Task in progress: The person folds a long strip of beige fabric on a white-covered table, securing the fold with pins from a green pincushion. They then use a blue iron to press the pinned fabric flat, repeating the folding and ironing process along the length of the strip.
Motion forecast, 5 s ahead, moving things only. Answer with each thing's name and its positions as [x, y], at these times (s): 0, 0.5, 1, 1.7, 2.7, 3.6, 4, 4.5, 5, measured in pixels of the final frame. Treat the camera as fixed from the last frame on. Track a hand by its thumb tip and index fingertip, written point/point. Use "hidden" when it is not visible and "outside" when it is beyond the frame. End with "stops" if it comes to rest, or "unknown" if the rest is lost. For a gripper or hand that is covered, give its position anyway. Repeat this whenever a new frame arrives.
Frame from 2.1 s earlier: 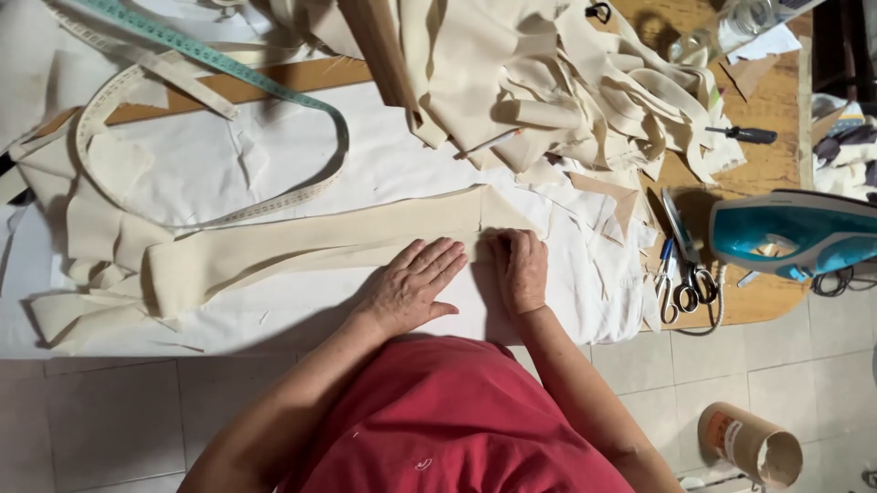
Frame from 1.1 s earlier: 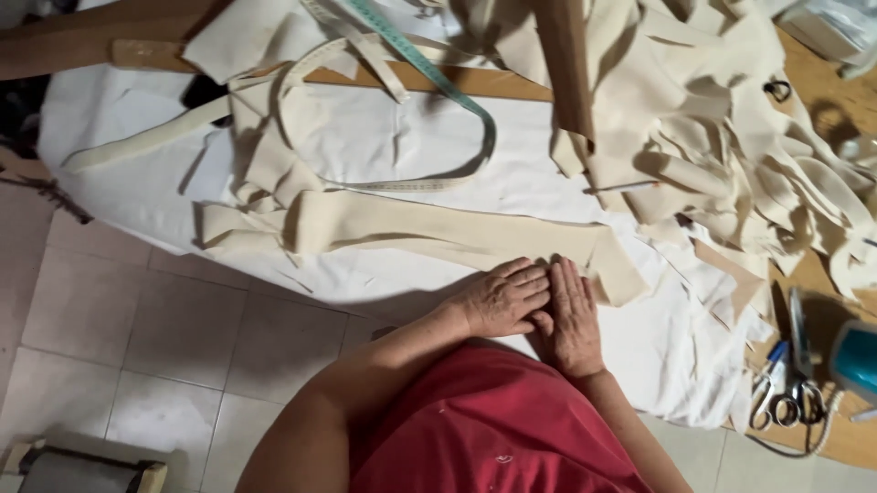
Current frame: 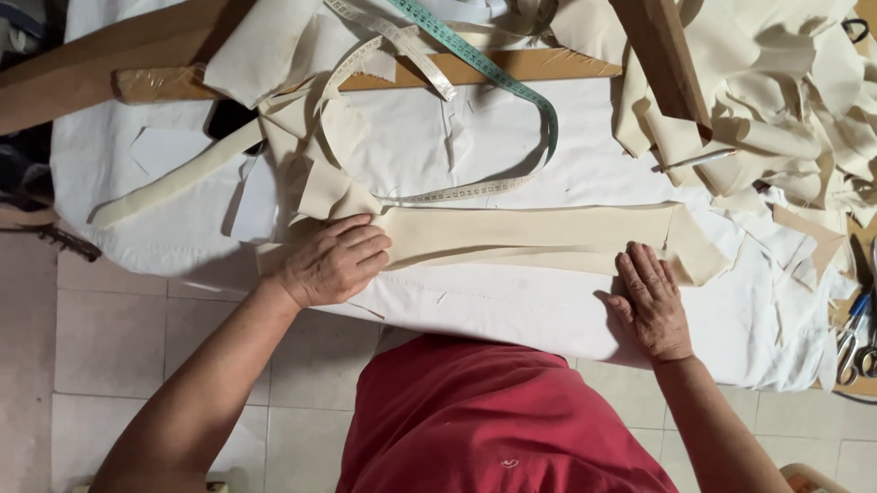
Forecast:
long beige fabric strip: [500, 234] [502, 232] [504, 230] [505, 231] [516, 230] [543, 244] [582, 250] [620, 252] [615, 253]
left hand: [384, 271]/[384, 257] [386, 241]/[390, 240] [387, 233]/[390, 240] [392, 243]/[408, 233] [493, 322]/[530, 264] [635, 339]/[664, 269] [648, 348]/[667, 282] [685, 353]/[698, 288] [689, 355]/[699, 288]
right hand: [604, 299]/[619, 255] [603, 297]/[618, 254] [604, 293]/[617, 253] [604, 294]/[618, 252] [611, 292]/[628, 251] [641, 294]/[665, 259] [692, 307]/[709, 266] [700, 300]/[726, 267] [728, 272]/[727, 277]

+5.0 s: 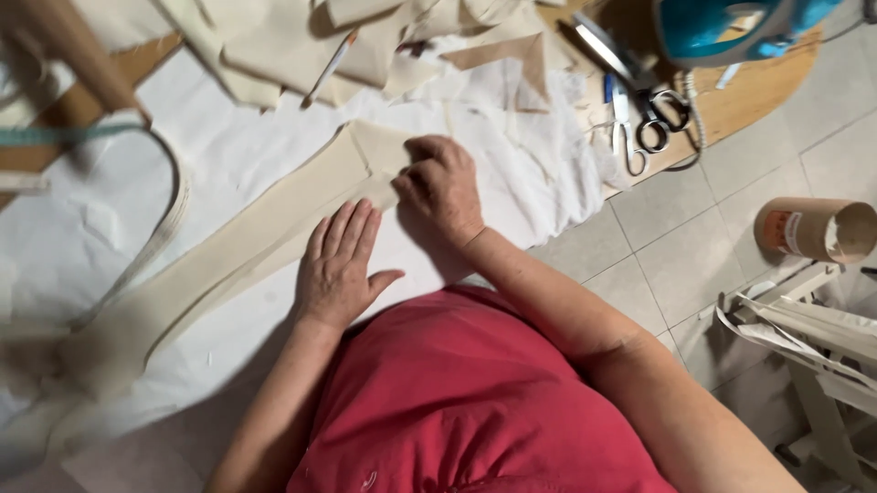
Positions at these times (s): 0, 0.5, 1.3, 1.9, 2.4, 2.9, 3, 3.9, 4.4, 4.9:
long beige fabric strip: [240, 251] [224, 266] [217, 267] [217, 267] [213, 259] [209, 266] [206, 266] [202, 256] [196, 268] [198, 272]
green pincushion: hidden hidden hidden hidden hidden hidden outside [514, 80] [515, 84] [521, 70]
left hand: [412, 276]/[378, 210] [404, 269]/[373, 211] [421, 267]/[384, 200] [420, 266]/[384, 202] [414, 261]/[381, 193] [409, 257]/[384, 199] [411, 260]/[384, 199] [414, 259]/[390, 199] [410, 260]/[386, 198] [407, 261]/[380, 201]
right hand: [393, 175]/[407, 176] [393, 179]/[404, 174] [389, 178]/[406, 167] [390, 191]/[377, 170] outside outside outside [508, 105]/[569, 60] [533, 84]/[541, 71] [489, 132]/[486, 135]

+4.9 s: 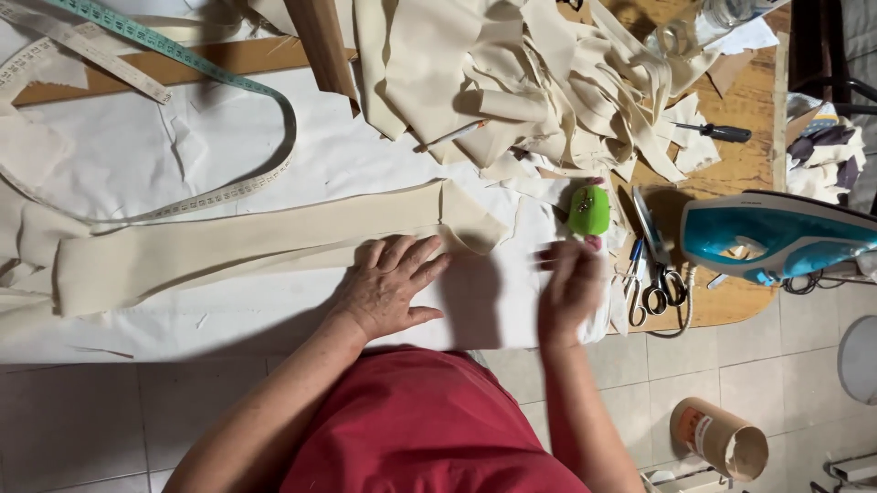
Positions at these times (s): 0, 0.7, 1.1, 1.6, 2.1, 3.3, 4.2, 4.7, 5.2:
long beige fabric strip: [260, 241] [264, 247] [269, 240] [271, 238] [278, 233] [279, 239] [277, 236] [274, 237] [281, 241]
small sewing pin: hidden [453, 228] [465, 227] [460, 222] [468, 211] [484, 212] [492, 216] [492, 211] [471, 247]
left hand: [441, 317]/[446, 257] [439, 244]/[442, 237] [437, 235]/[428, 167] [443, 231]/[435, 197] [446, 229]/[435, 200] [444, 233]/[438, 232] [442, 241]/[452, 214] [441, 241]/[454, 209] [383, 242]/[381, 200]
right hand: [569, 247]/[564, 248] [463, 237]/[469, 235] [468, 239]/[470, 237] [443, 259]/[449, 251] [451, 251]/[454, 245] [463, 238]/[464, 237] [478, 238]/[475, 239] [479, 238]/[475, 232] [494, 237]/[519, 236]

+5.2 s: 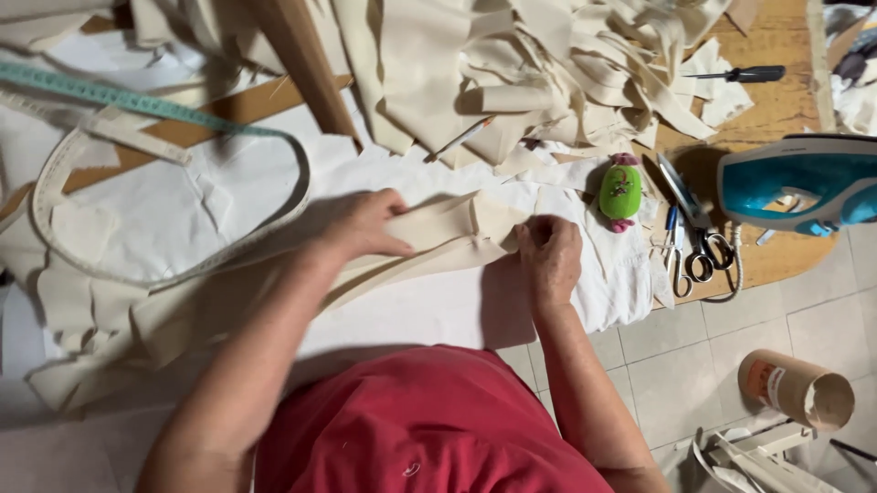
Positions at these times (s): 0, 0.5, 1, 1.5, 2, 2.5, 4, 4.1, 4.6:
long beige fabric strip: [315, 270] [319, 271] [326, 278] [324, 270] [327, 269] [317, 272] [334, 275] stops
left hand: [410, 255]/[402, 214] [314, 317]/[296, 291] [344, 313]/[318, 292] [347, 285]/[322, 278] [350, 286]/[329, 276] [350, 282]/[330, 279] [420, 313]/[427, 282] [425, 310]/[430, 279] [457, 307]/[438, 288]
right hand: [520, 229]/[545, 224] [562, 240]/[576, 235] [470, 283]/[463, 265] [460, 285]/[460, 260] [462, 283]/[459, 262] [412, 320]/[404, 288] [424, 317]/[417, 289] [432, 313]/[420, 291] [525, 200]/[519, 186]

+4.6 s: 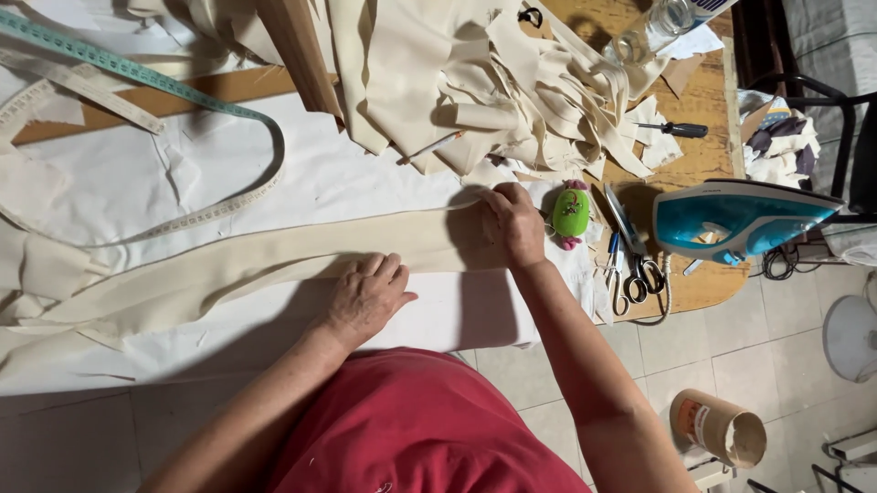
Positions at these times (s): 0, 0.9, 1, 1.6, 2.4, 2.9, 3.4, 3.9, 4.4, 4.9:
left hand: [413, 298]/[396, 277] [436, 262]/[431, 258] [446, 266]/[447, 268] [449, 280]/[472, 265] [445, 268]/[452, 264] [441, 267]/[449, 259] [441, 270]/[461, 252] [440, 272]/[462, 253] [453, 275]/[464, 265] [449, 280]/[464, 267]
right hand: [485, 205]/[481, 191] [496, 236]/[491, 229] [494, 226]/[491, 218] [497, 227]/[497, 220] [495, 248]/[491, 244] [494, 248]/[491, 246] [499, 251]/[492, 250] [511, 254]/[486, 253] [517, 235]/[517, 218] [516, 226]/[509, 221]

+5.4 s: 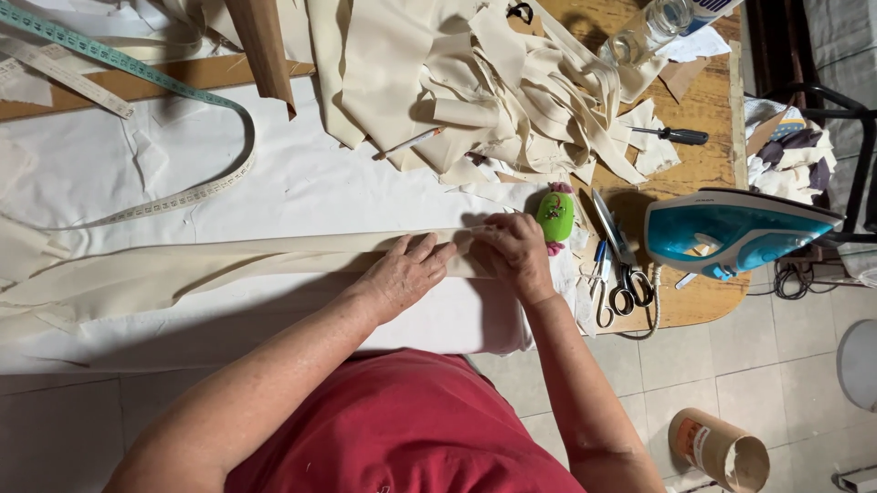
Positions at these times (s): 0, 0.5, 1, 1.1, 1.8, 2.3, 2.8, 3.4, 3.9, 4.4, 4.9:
left hand: [421, 280]/[434, 268] [424, 276]/[450, 254] [425, 277]/[459, 256] [430, 276]/[460, 255] [423, 277]/[458, 257] [420, 279]/[457, 260] [423, 279]/[453, 261] [403, 261]/[420, 237] [410, 258]/[406, 245] [410, 248]/[404, 254] [411, 261]/[402, 266]
right hand: [485, 241]/[475, 235] [473, 246]/[471, 245] [483, 265]/[469, 248] [481, 270]/[469, 248] [489, 232]/[494, 224] [496, 226]/[495, 216] [486, 227]/[492, 222] [459, 250]/[461, 240] [466, 246]/[466, 241] [471, 253]/[467, 253] [473, 260]/[466, 254]

